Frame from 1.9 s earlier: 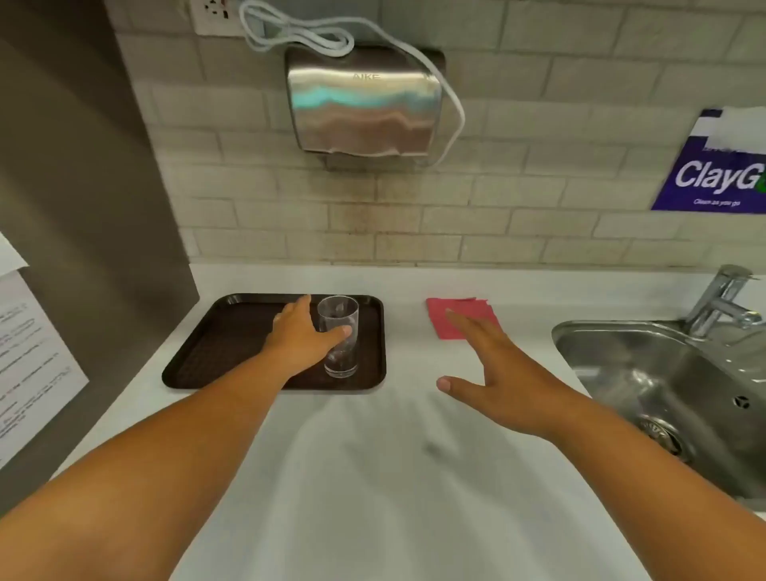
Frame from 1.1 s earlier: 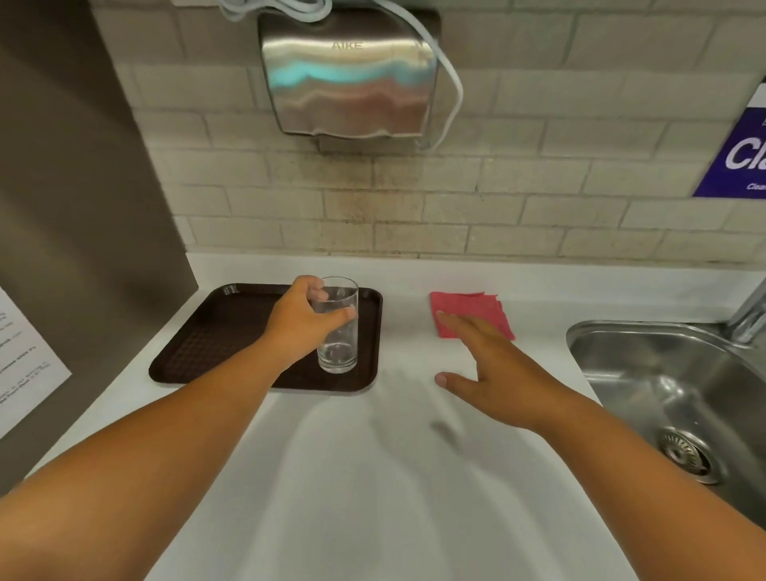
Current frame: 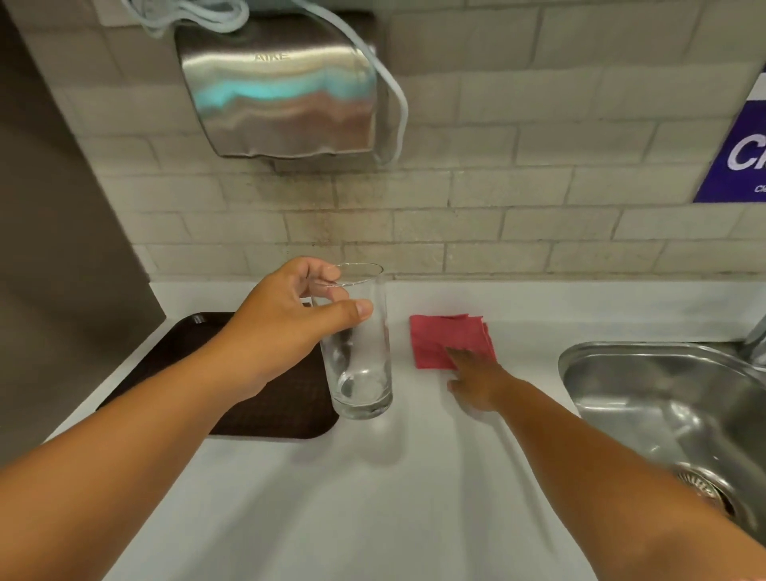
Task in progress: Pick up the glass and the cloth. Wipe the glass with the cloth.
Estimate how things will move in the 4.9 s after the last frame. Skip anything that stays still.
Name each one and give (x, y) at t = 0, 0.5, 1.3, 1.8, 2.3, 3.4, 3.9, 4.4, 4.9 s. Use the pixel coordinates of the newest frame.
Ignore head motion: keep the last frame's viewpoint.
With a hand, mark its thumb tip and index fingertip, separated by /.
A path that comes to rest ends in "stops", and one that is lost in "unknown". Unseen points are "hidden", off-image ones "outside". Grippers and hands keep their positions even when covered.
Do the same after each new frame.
clear drinking glass: (354, 341) (330, 348) (297, 359) (254, 369) (100, 396) (152, 394) (196, 379) (220, 392) (207, 357)
pink cloth: (451, 340) (452, 346) (478, 394) (415, 346) (95, 429) (167, 405) (201, 409) (228, 302) (191, 428)
left hand: (367, 307)/(345, 279) (335, 311)/(317, 281) (298, 309)/(293, 278) (242, 283)/(265, 279) (107, 277)/(174, 287) (177, 270)/(203, 289) (176, 262)/(246, 277) (207, 279)/(260, 291) (177, 252)/(259, 275)
right hand: (449, 381)/(449, 348) (445, 369)/(442, 365) (498, 340)/(475, 344) (473, 293)/(407, 290) (23, 467)/(44, 328) (125, 504)/(79, 347) (155, 458)/(169, 316) (195, 341)/(135, 244) (85, 547)/(166, 355)

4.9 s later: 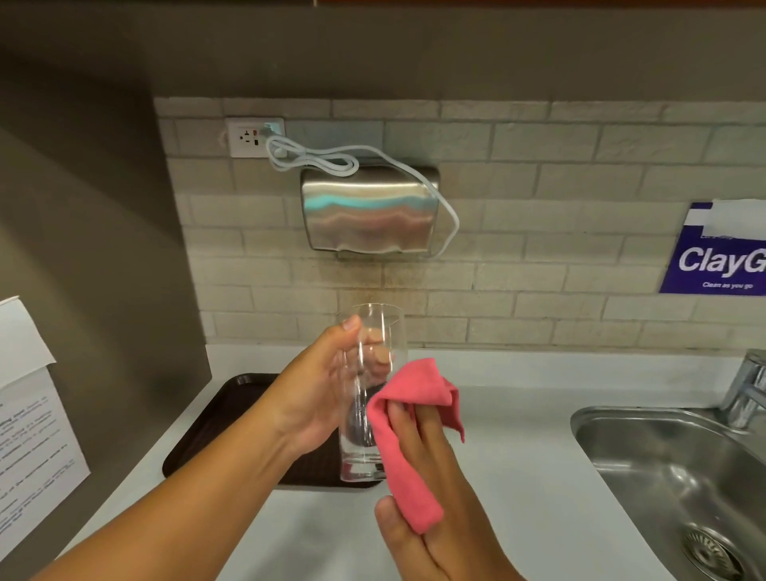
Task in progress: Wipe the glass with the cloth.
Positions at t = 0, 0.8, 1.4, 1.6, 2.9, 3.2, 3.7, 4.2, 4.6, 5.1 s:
clear drinking glass: (369, 393) (396, 404) (395, 418) (397, 417) (403, 412) (415, 412) (391, 404) (396, 390) (411, 415) (381, 399)
pink cloth: (410, 425) (433, 396) (438, 377) (442, 405) (456, 459) (439, 489) (440, 405) (438, 376) (454, 344) (437, 407)
left hand: (358, 323)/(388, 339) (398, 315)/(406, 336) (398, 325)/(421, 349) (397, 321)/(422, 344) (382, 313)/(420, 341) (402, 326)/(426, 346) (418, 314)/(417, 331) (398, 312)/(411, 322) (413, 328)/(423, 339) (388, 318)/(410, 337)
right hand: (357, 495)/(373, 385) (368, 521)/(420, 350) (420, 406)/(405, 337) (439, 399)/(397, 363) (460, 462)/(416, 409) (389, 525)/(452, 397) (394, 467)/(423, 359) (412, 415)/(420, 335) (412, 385)/(437, 308) (384, 473)/(402, 375)

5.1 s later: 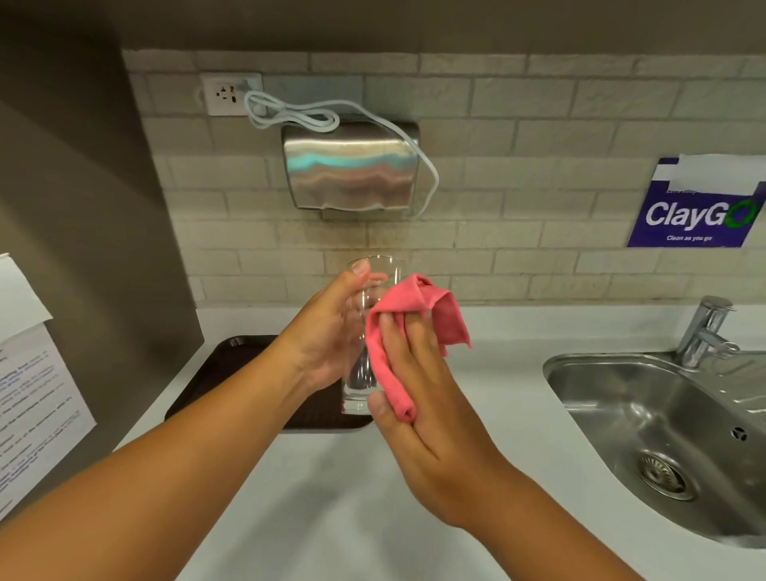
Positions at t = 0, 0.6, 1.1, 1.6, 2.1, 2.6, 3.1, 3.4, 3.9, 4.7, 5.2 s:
clear drinking glass: (366, 335) (377, 345) (397, 383) (406, 361) (386, 355) (386, 367) (391, 350) (397, 350) (386, 354) (379, 335) (396, 346)
pink cloth: (414, 329) (419, 340) (446, 321) (425, 402) (424, 366) (421, 332) (416, 404) (428, 391) (425, 336) (425, 338) (434, 309)
left hand: (370, 260)/(392, 282) (367, 273)/(394, 288) (388, 305)/(419, 313) (389, 287)/(403, 302) (415, 276)/(398, 298) (398, 286)/(401, 320) (383, 274)/(397, 298) (391, 275)/(411, 305) (402, 286)/(409, 309) (369, 265)/(389, 293) (385, 279)/(405, 296)
right hand: (369, 384)/(383, 304) (394, 369)/(408, 304) (415, 327)/(439, 272) (384, 422)/(438, 315) (379, 409)/(418, 323) (394, 374)/(390, 312) (387, 414)/(427, 323) (380, 438)/(429, 331) (391, 392)/(401, 313) (383, 392)/(403, 316) (420, 303)/(432, 253)

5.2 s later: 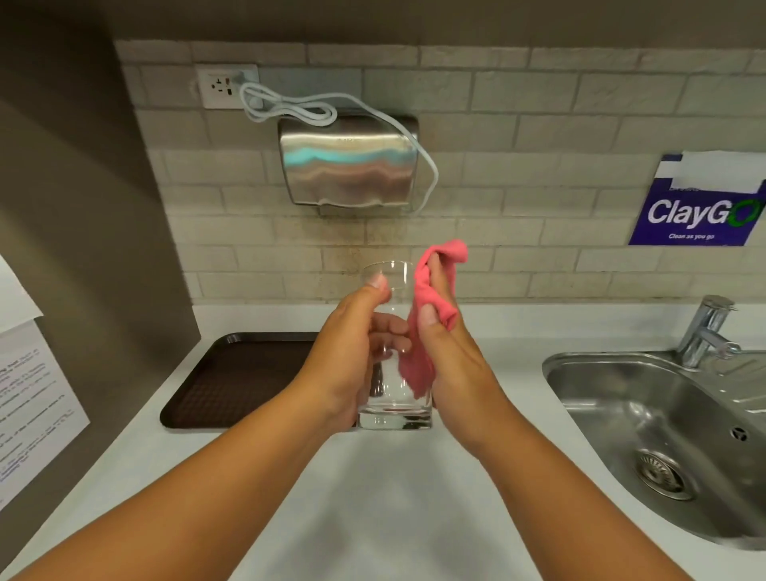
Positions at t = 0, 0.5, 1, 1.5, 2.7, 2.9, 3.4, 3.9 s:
clear drinking glass: (393, 346) (368, 334) (394, 340) (380, 332) (359, 375) (387, 357) (391, 358) (352, 337)
pink cloth: (432, 309) (415, 334) (415, 355) (414, 343) (404, 330) (419, 333) (420, 330) (383, 339)
left hand: (382, 277)/(402, 295) (381, 260)/(391, 281) (381, 271)/(398, 294) (391, 253)/(380, 276) (371, 288)/(407, 304) (368, 291)/(402, 321) (401, 279)/(396, 299) (338, 264)/(372, 294)
right hand: (418, 302)/(431, 250) (379, 384)/(388, 308) (417, 316)/(397, 288) (390, 353)/(414, 283) (361, 382)/(369, 308) (406, 313)/(418, 264) (404, 324)/(413, 273) (356, 387)/(350, 319)

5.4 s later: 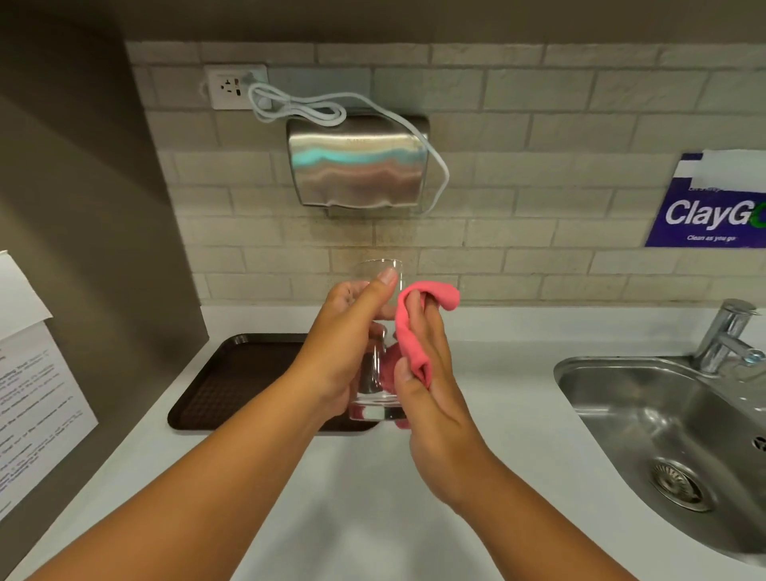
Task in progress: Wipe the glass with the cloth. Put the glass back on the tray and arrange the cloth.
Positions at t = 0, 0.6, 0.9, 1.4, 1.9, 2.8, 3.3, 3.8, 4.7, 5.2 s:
clear drinking glass: (379, 341) (399, 371) (391, 363) (355, 339) (346, 361) (348, 375) (348, 365) stops
pink cloth: (415, 339) (435, 342) (433, 362) (422, 417) (429, 425) (430, 409) (439, 409) (426, 416) (413, 420) (436, 412)
left hand: (393, 270)/(387, 290) (420, 352)/(411, 298) (400, 338)/(392, 290) (354, 291)/(340, 286) (360, 347)/(333, 324) (361, 370)/(336, 343) (324, 376)/(313, 358) (404, 411)/(401, 377) (380, 362)/(387, 375) (402, 395)/(399, 374)
right hand: (398, 356)/(413, 288) (455, 308)/(405, 296) (454, 321)/(397, 325) (446, 366)/(406, 379) (423, 412)/(404, 399) (428, 379)/(409, 370) (441, 375)/(419, 371) (452, 362)/(421, 380) (448, 370)/(429, 370) (470, 391)/(464, 381)

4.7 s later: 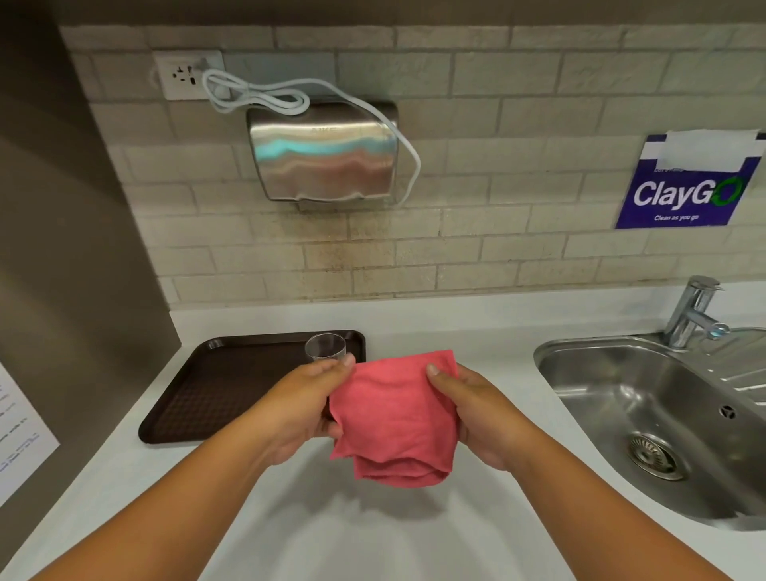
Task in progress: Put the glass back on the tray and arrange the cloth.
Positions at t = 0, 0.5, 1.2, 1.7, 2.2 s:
pink cloth: (395, 417) (418, 407) (447, 369) (432, 360) (430, 352)
left hand: (358, 360)/(367, 373) (383, 392)/(379, 370) (405, 358)/(420, 333) (398, 352)/(399, 326) (401, 343)/(399, 322)
right hand: (428, 364)/(409, 365) (451, 382)/(445, 373) (484, 365)/(463, 335) (459, 351)/(445, 333) (458, 352)/(448, 324)

